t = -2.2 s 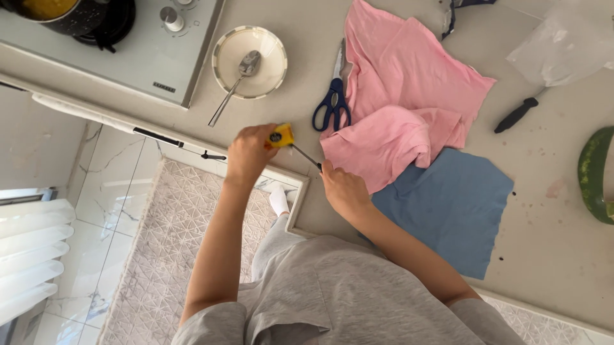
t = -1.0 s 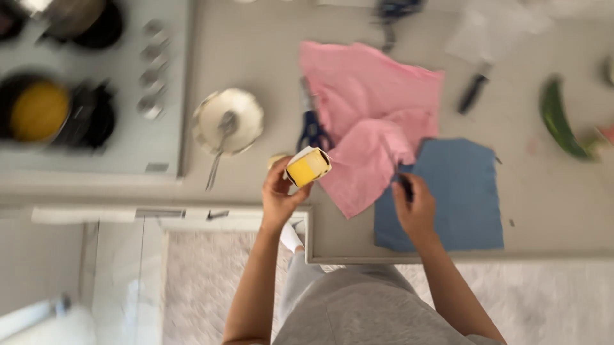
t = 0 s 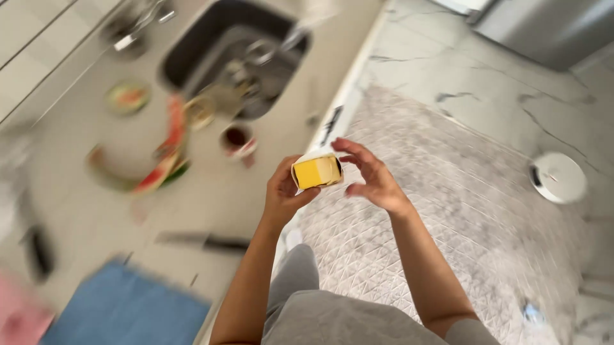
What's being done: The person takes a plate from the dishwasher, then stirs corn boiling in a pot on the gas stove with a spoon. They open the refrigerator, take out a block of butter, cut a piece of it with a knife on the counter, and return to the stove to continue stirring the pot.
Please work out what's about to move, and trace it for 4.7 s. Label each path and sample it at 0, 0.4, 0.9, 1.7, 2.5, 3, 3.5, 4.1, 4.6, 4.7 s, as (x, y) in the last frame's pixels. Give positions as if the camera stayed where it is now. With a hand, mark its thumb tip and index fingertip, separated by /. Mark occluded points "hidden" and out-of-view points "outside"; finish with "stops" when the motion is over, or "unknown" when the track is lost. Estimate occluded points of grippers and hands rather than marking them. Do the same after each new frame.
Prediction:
yellow butter package: (317, 172) (458, 181) (581, 117) outside outside outside outside hidden hidden hidden
left hand: (318, 188)/(310, 159) (451, 195)/(450, 164) (574, 127)/(572, 112) outside outside unknown
right hand: (342, 180)/(340, 143) (456, 201)/(470, 174) (577, 134)/(585, 117) outside outside outside outside outside outside outside

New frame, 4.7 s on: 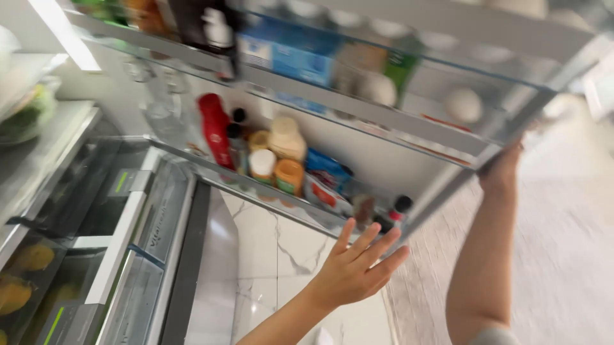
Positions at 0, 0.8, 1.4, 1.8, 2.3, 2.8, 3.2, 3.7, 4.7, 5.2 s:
left hand: (389, 262)/(405, 247) (549, 335)/(533, 285) outside outside outside outside outside unknown
right hand: (524, 126)/(497, 110) (519, 294)/(567, 278) outside outside outside outside unknown

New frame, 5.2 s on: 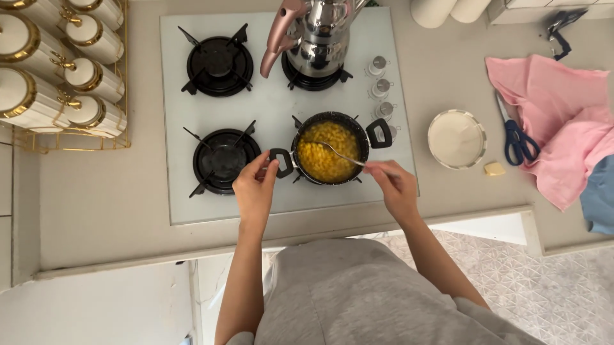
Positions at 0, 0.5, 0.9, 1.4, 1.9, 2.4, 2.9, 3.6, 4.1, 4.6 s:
metal spoon: (343, 156) (338, 156) (329, 142) (348, 146) (300, 163) (322, 147) (287, 164) (318, 166) (303, 198) (303, 198)
black two-handled pot of corn: (330, 149) (330, 149) (330, 149) (330, 149) (330, 149) (330, 149) (330, 149) (330, 149) (308, 150) (303, 158)
left hand: (276, 163)/(266, 153) (286, 170)/(275, 154) (272, 167)/(268, 147) (279, 174)/(265, 144) (277, 175)/(263, 145) (275, 173)/(264, 144) (276, 175)/(262, 143) (275, 168)/(258, 140) (260, 156)/(259, 158) (257, 160)/(257, 161)
right hand: (376, 172)/(369, 166) (360, 185)/(356, 175) (345, 151)/(343, 146) (371, 116)/(366, 131) (320, 190)/(319, 178) (358, 160)/(359, 158) (324, 192)/(320, 180) (367, 186)/(365, 184) (383, 143)/(382, 131) (362, 131)/(376, 137)

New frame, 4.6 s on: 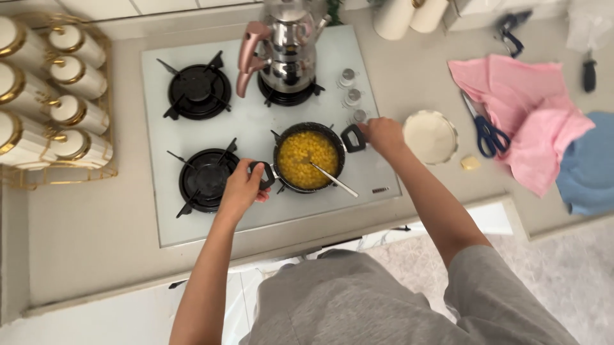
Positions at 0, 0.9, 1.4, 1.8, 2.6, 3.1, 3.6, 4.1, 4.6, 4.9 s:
metal spoon: (331, 177) (331, 177) (331, 177) (331, 177) (331, 177) (331, 177) (331, 177) (220, 138) (210, 136) (165, 149)
black two-handled pot of corn: (309, 158) (327, 166) (327, 166) (327, 166) (298, 151) (264, 132) (270, 131) (271, 138) stops
silver stove knob: (366, 135) hidden hidden (396, 123) stops
silver stove knob: (359, 117) (385, 131) (395, 128) (388, 117) (396, 99) stops
left hand: (262, 165)/(261, 166) (293, 189)/(287, 187) (303, 188)/(302, 186) (315, 192)/(309, 183) (239, 170)/(248, 175) (191, 147)/(196, 154) (190, 140)/(196, 149) (181, 154)/(177, 141) (193, 149)/(190, 141) (184, 161)/(176, 147)
right hand: (360, 126)/(373, 131) (392, 139)/(395, 128) (395, 136)/(398, 126) (386, 123)/(388, 114) (351, 125)/(354, 144) (308, 117)/(320, 131) (306, 116)/(319, 130) (283, 164)/(288, 156) (287, 145)/(284, 133) (289, 185)/(280, 173)

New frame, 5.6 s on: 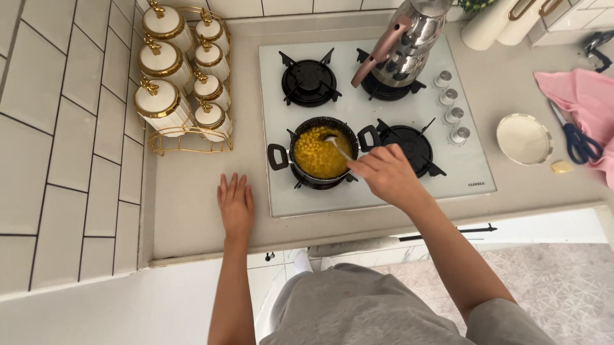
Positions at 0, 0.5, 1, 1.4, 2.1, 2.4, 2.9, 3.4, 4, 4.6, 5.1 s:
metal spoon: (342, 151) (281, 176) (207, 125) (205, 145) (205, 148) (205, 142) (162, 153) (215, 150) (198, 144) (236, 166) (140, 154)
left hand: (248, 187)/(244, 177) (246, 187)/(243, 178) (244, 166)/(244, 171) (247, 155)/(244, 169) (233, 143)/(236, 168) (230, 145)/(234, 170) (227, 142)/(231, 168) (221, 148)/(226, 174) stops
right hand: (362, 170)/(350, 163) (343, 183)/(340, 179) (315, 176)/(308, 169) (316, 184)/(312, 179) (314, 200)/(313, 193) (313, 188)/(311, 181) (289, 201)/(286, 194) (317, 184)/(316, 177) (312, 186)/(310, 178) (327, 190)/(322, 186) (280, 206)/(276, 200)

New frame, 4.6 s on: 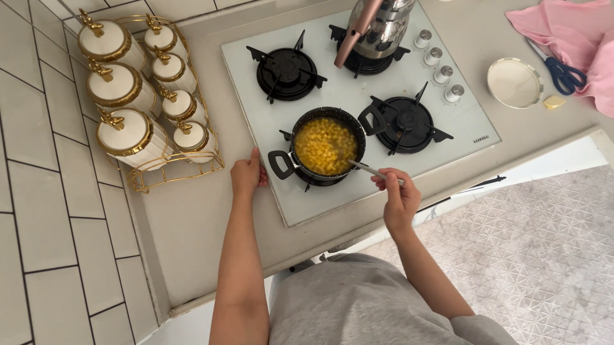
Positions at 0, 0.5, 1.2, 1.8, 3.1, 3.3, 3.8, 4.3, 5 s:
metal spoon: (367, 169) (328, 175) (357, 161) (358, 170) (370, 160) (371, 160) (370, 158) (377, 159) (391, 159)
right hand: (391, 175)/(382, 172) (356, 198)/(353, 193) (381, 199)/(380, 186) (378, 207)/(378, 192) (389, 190)/(391, 184) (391, 189)/(393, 183) (389, 185)/(391, 177) (401, 186)/(400, 176) (420, 180)/(417, 171)

